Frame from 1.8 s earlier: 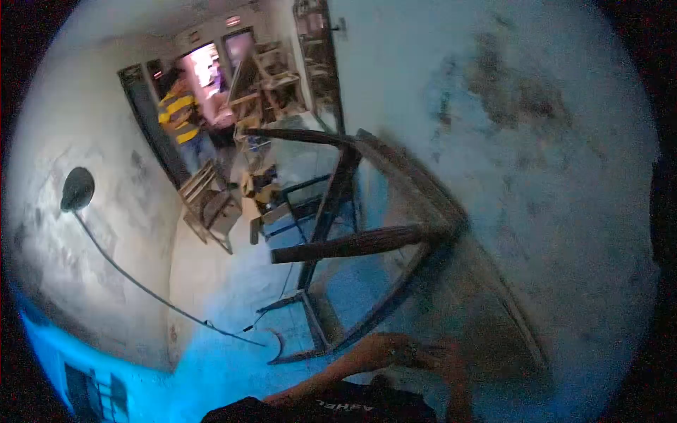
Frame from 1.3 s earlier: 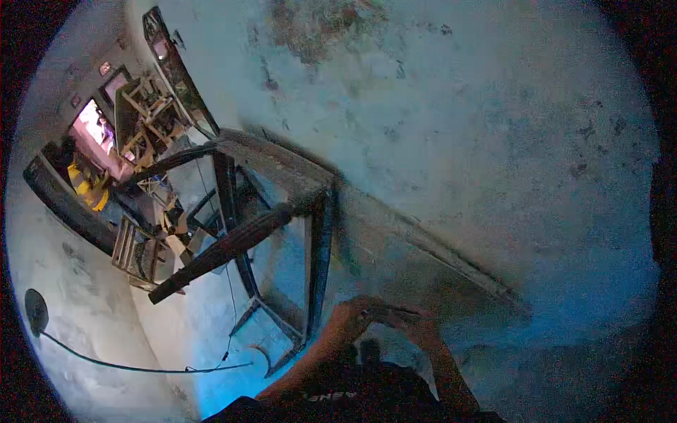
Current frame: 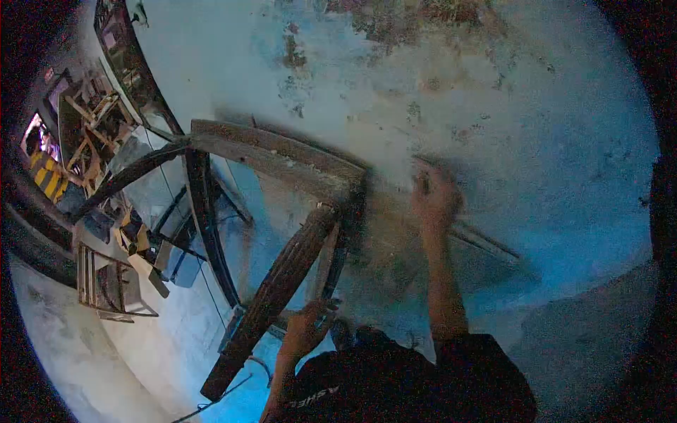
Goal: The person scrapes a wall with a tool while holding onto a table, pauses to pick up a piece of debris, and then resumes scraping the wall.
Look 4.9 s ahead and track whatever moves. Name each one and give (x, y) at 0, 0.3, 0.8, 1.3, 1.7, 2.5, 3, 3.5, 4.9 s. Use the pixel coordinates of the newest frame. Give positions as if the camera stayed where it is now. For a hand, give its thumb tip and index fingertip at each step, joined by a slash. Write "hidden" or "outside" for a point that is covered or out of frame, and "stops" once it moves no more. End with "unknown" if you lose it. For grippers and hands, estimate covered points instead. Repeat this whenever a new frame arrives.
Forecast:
small flat scraping tool: (422, 169) (430, 183) (411, 163) (347, 95) (351, 69) (362, 81) (358, 96) (381, 144) (449, 108)
left hand: (332, 318)/(335, 304) (341, 319)/(345, 311) (344, 322)/(346, 314) (338, 312)/(341, 297) (328, 307)/(331, 294) (320, 334)/(320, 320) (333, 339)/(335, 325) (353, 341)/(356, 325) (361, 328)/(366, 317)
right hand: (419, 173)/(423, 164) (426, 185)/(428, 173) (412, 169)/(417, 162) (356, 101)/(354, 97) (358, 88)/(355, 77) (358, 97)/(361, 90) (358, 110)/(362, 103) (375, 146)/(380, 138) (452, 108)/(458, 103)

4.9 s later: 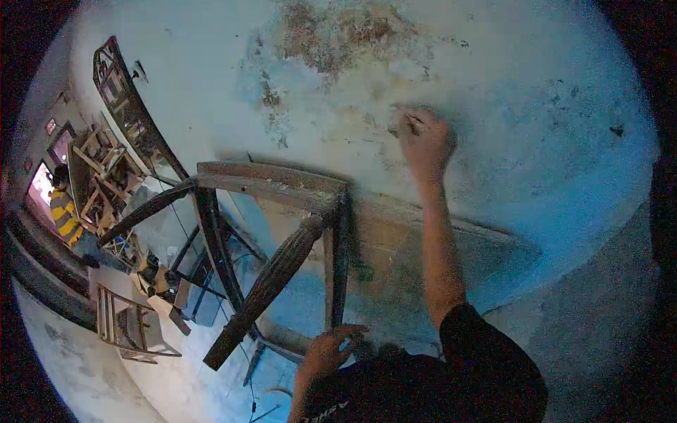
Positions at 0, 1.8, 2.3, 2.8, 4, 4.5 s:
small flat scraping tool: (400, 121) (410, 122) (414, 118) (367, 126) (423, 131) (363, 128)
left hand: (357, 342)/(361, 332) (338, 361)/(340, 346) (333, 355)/(329, 340) (337, 354)/(337, 344) (344, 357)/(348, 345) (346, 353)/(350, 340)
right hand: (402, 120)/(408, 113) (402, 120)/(408, 109) (405, 114)/(404, 103) (375, 120)/(379, 114) (409, 123)/(414, 116) (361, 124)/(364, 114)

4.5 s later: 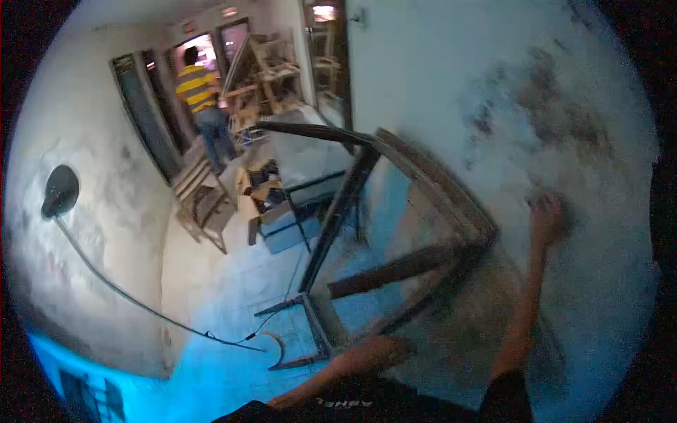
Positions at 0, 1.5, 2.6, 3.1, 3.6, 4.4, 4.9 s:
small flat scraping tool: (540, 201) (539, 219) (528, 212) (514, 183) (513, 180) (533, 206) (529, 204)
left hand: (406, 358)/(415, 350) (398, 350)/(406, 344) (374, 348)/(381, 342) (382, 351)/(387, 347) (381, 344)/(387, 339) (389, 341)/(395, 335) (389, 354)/(396, 349)
right hand: (540, 197)/(546, 191) (537, 211)/(540, 210) (526, 202)/(529, 202) (515, 188)/(519, 187) (512, 186)/(516, 182) (535, 208)/(539, 209) (532, 202)/(537, 200)

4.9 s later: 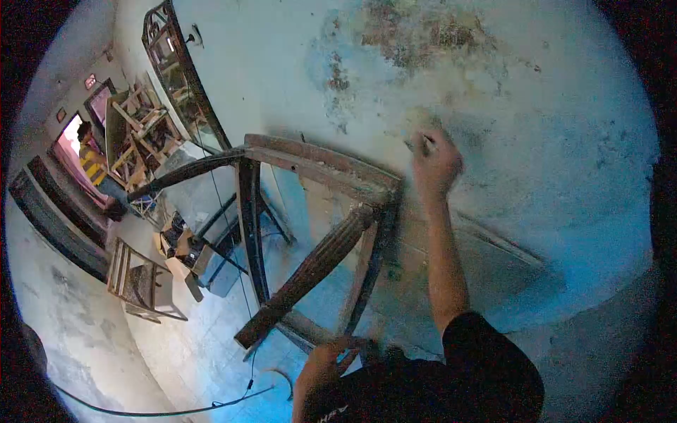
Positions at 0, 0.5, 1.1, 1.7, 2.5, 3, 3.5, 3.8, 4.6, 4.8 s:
small flat scraping tool: (417, 139) (413, 144) (368, 125) (389, 121) (413, 143) (377, 133) (366, 115) (352, 109) (322, 91) (335, 114)
left hand: (354, 352)/(358, 343) (335, 351)/(337, 341) (338, 347)/(341, 336) (328, 348)/(331, 339) (339, 348)/(342, 338) (336, 352)/(335, 335) (324, 350)/(324, 339) (325, 353)/(325, 338) (327, 354)/(328, 343) (326, 353)/(327, 345)
right hand: (419, 135)/(425, 130) (407, 134)/(410, 132) (373, 128)/(375, 122) (382, 119)/(385, 118) (404, 138)/(407, 133) (380, 133)/(381, 129) (365, 118)/(368, 115) (356, 113)/(357, 109) (334, 105)/(333, 101) (348, 119)/(349, 116)

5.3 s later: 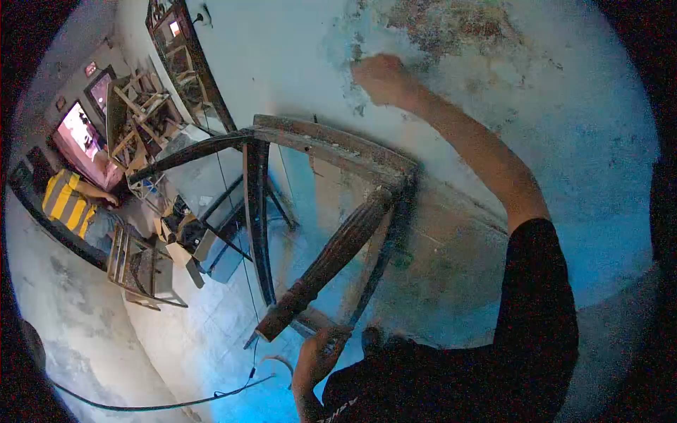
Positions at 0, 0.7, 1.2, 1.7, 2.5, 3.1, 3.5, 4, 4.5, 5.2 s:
small flat scraping tool: (355, 70) (375, 153) (467, 169) (446, 152) (424, 256) (406, 341) (414, 370) (366, 393) (362, 361) (483, 191)
left hand: (344, 339)/(347, 330) (341, 348)/(343, 339) (359, 334)/(363, 327) (365, 335)/(369, 325) (373, 337)/(376, 327) (405, 350)/(403, 346) (410, 376)/(409, 369) (353, 405)/(350, 396) (320, 389)/(313, 379) (351, 260)/(349, 246)
right hand: (378, 91)/(371, 81) (388, 163)/(388, 157) (465, 169)/(470, 167) (451, 158)/(455, 156) (432, 251)/(437, 243) (430, 345)/(421, 331) (432, 353)/(419, 352) (369, 385)/(360, 379) (375, 355)/(372, 345) (479, 193)/(483, 187)

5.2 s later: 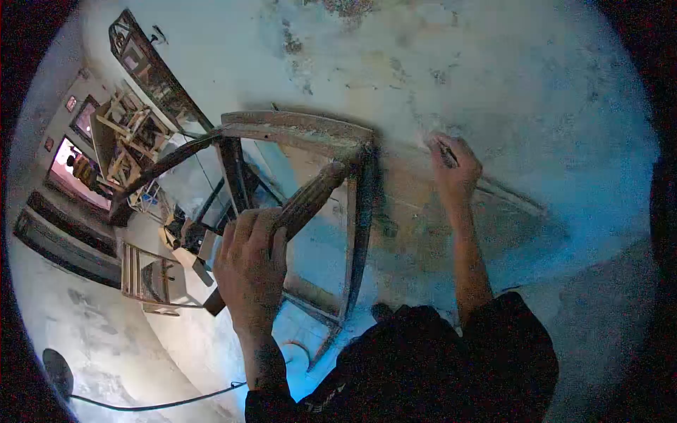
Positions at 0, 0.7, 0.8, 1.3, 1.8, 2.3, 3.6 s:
small flat scraping tool: (437, 145) (410, 122) (419, 127) (393, 124) (405, 111) (406, 118) (385, 118)
left hand: (276, 235)/(271, 222) (271, 234)/(266, 228) (271, 232)/(267, 227) (268, 239)/(268, 230) (268, 240)/(266, 232) (268, 235)/(268, 229) (266, 238)/(266, 235)
right hand: (432, 147)/(435, 140) (402, 124)/(401, 118) (413, 126)/(413, 119) (398, 121)/(398, 117) (403, 117)/(405, 114) (412, 122)/(414, 119) (388, 121)/(390, 115)

